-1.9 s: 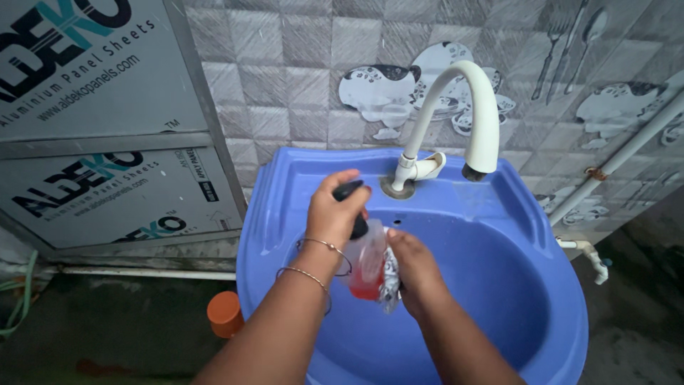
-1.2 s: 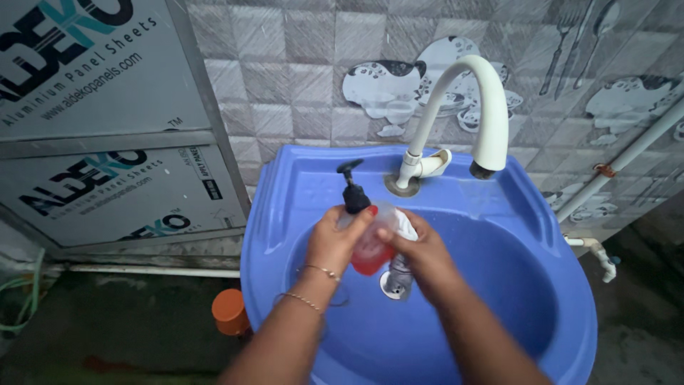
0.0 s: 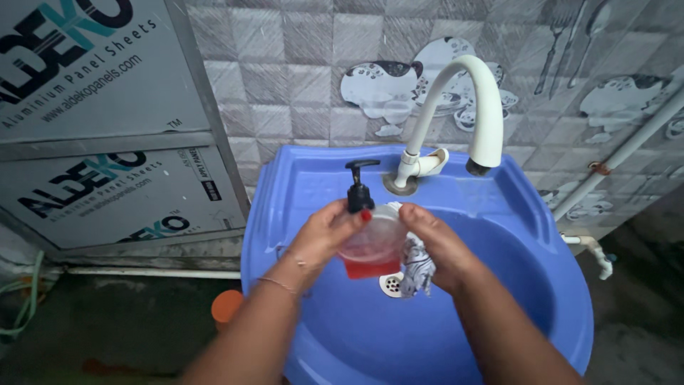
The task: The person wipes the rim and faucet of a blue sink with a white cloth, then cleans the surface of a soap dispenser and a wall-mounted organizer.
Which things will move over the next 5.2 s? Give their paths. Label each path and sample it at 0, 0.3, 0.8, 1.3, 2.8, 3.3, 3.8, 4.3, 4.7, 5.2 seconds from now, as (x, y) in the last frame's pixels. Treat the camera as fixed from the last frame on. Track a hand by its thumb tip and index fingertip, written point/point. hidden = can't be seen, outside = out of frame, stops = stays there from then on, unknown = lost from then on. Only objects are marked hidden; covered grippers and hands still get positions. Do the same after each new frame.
clear soap dispenser with red liquid and black pump: (370, 237) (367, 238) (357, 238) (375, 243) (483, 187) (484, 184) (481, 177) stops
white patterned cloth: (417, 262) (396, 231) (369, 258) (387, 242) (493, 218) (479, 210) (461, 254) (290, 222) (286, 200) (284, 195)
left hand: (367, 213)/(366, 204) (379, 196)/(355, 203) (369, 191)/(364, 190) (381, 201)/(380, 200) (386, 232)/(373, 195) (376, 234)/(368, 199) (343, 228)/(345, 201) (274, 213)/(273, 194) (269, 207)/(272, 193) (264, 220)/(264, 210)
right hand: (404, 207)/(384, 214) (378, 214)/(385, 204) (379, 213)/(376, 204) (394, 202)/(390, 192) (480, 185)/(502, 158) (478, 186)/(505, 157) (462, 221)/(466, 221) (284, 239)/(290, 218) (275, 224)/(279, 203) (261, 218)/(258, 201)

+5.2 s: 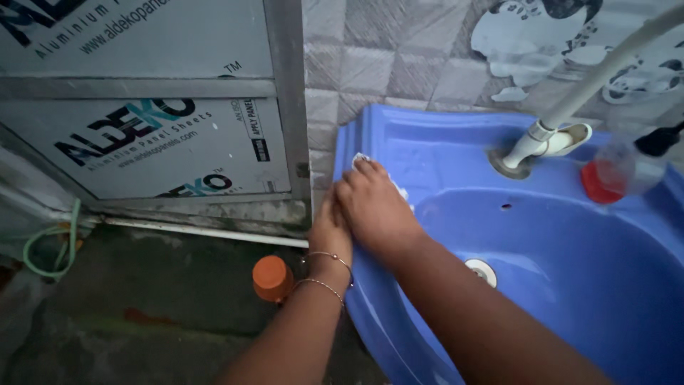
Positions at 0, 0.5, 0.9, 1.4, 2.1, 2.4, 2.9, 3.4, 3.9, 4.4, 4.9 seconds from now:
white patterned cloth: (376, 173) (370, 153) (366, 139) (382, 138) (395, 135) (403, 140) (419, 143) (451, 143) (469, 146) (491, 161) (549, 147)
left hand: (338, 200)/(333, 185) (336, 206)/(333, 189) (372, 176)/(361, 148) (388, 176)/(363, 133) (391, 178)/(383, 143) (398, 181)/(390, 153) (417, 186)/(394, 157) (442, 200)/(423, 158) (444, 198)/(440, 162) (454, 191)/(444, 158) (542, 142)/(521, 124)
right hand: (345, 201)/(340, 179) (344, 168)/(347, 155) (366, 149)/(370, 133) (392, 168)/(387, 144) (404, 170)/(395, 146) (422, 165)/(406, 143) (437, 181)/(421, 150) (466, 178)/(453, 149) (487, 171)/(473, 144) (513, 200)/(494, 166) (542, 158)/(563, 123)

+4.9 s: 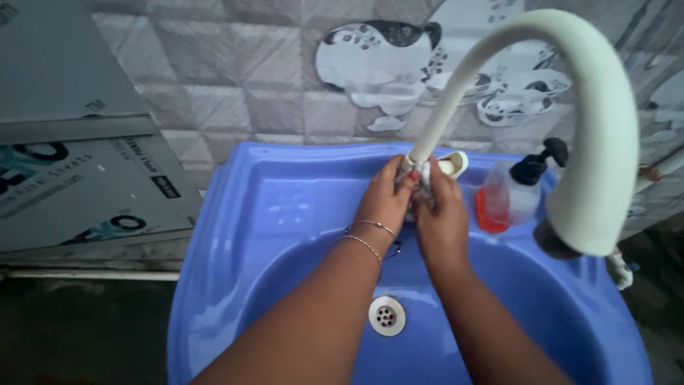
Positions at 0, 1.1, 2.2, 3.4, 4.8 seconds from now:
white patterned cloth: (423, 182) (420, 197) (421, 193) (475, 181) (435, 153)
left hand: (420, 176)/(404, 156) (424, 158)/(402, 144) (420, 180)/(399, 157) stops
right hand: (419, 193)/(433, 156) (432, 162)/(430, 147) (439, 173)/(443, 159) (477, 169)/(482, 157) (430, 154)/(436, 141)

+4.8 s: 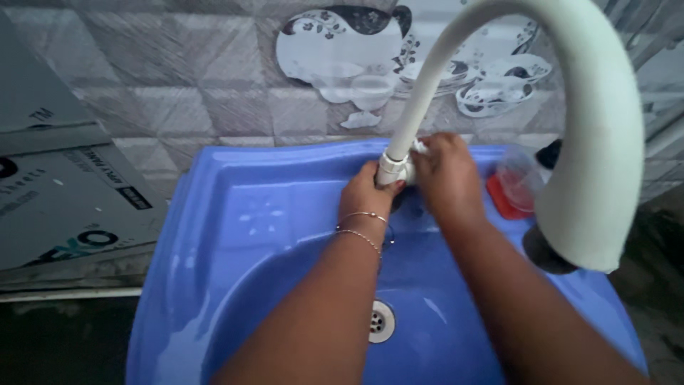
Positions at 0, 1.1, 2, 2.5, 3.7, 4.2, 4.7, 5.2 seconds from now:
white patterned cloth: (420, 152) (433, 147) (440, 156) (410, 208) (439, 187) (395, 172) (398, 164) (378, 195)
left hand: (404, 179)/(384, 162) (402, 188)/(384, 169) (398, 190)/(382, 174) (392, 189)/(380, 174) (392, 189)/(376, 170) (375, 202)/(378, 170) (373, 211)/(376, 170) (363, 220)/(365, 192)
right hand: (415, 153)/(420, 139) (413, 178)/(410, 151) (415, 186)/(408, 162) (420, 174)/(410, 162) (447, 157)/(445, 154) (391, 181)/(415, 140) (384, 182)/(403, 150) (377, 217)/(378, 186)

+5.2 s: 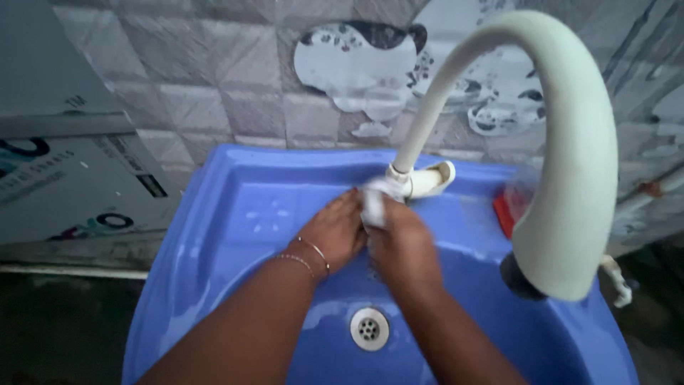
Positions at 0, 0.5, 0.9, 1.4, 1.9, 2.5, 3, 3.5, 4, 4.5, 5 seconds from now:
white patterned cloth: (377, 202) (346, 186) (336, 191) (309, 145) (318, 150) (301, 149) (300, 151) (260, 147) (204, 150) (207, 152) (202, 180)
left hand: (363, 226)/(368, 198) (331, 247)/(321, 191) (328, 248)/(304, 190) (303, 212)/(276, 160) (297, 206)/(273, 161) (298, 207)/(283, 154) (284, 187)/(279, 147) (238, 191)/(232, 139) (233, 172)/(223, 162) (227, 203)/(219, 183) (177, 222)/(183, 208)
right hand: (375, 224)/(378, 193) (334, 201)/(350, 189) (342, 208)/(338, 188) (316, 174)/(315, 141) (330, 181)/(326, 143) (296, 180)/(294, 144) (312, 184)/(303, 146) (282, 175)/(264, 143) (216, 170)/(199, 152) (204, 179)/(211, 171) (173, 215)/(198, 201)

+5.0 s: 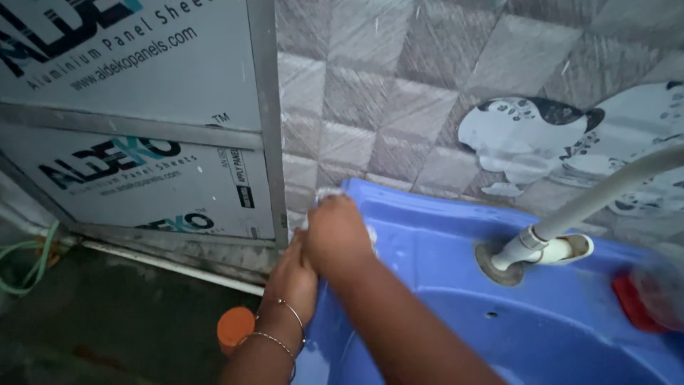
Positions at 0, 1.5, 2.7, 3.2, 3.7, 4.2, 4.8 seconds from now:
white patterned cloth: (329, 203) (362, 211) (391, 243) (442, 251) (451, 202) (456, 239) (592, 186)
left hand: (308, 241)/(304, 225) (349, 254)/(343, 221) (356, 269)/(353, 238) (426, 282)/(404, 233) (434, 294)/(413, 235) (432, 293)/(413, 238) (589, 226)/(569, 195)
right hand: (301, 233)/(321, 222) (356, 234)/(366, 212) (386, 271)/(392, 248) (448, 279)/(448, 253) (459, 223)/(456, 190) (474, 276)/(462, 241) (573, 211)/(567, 188)

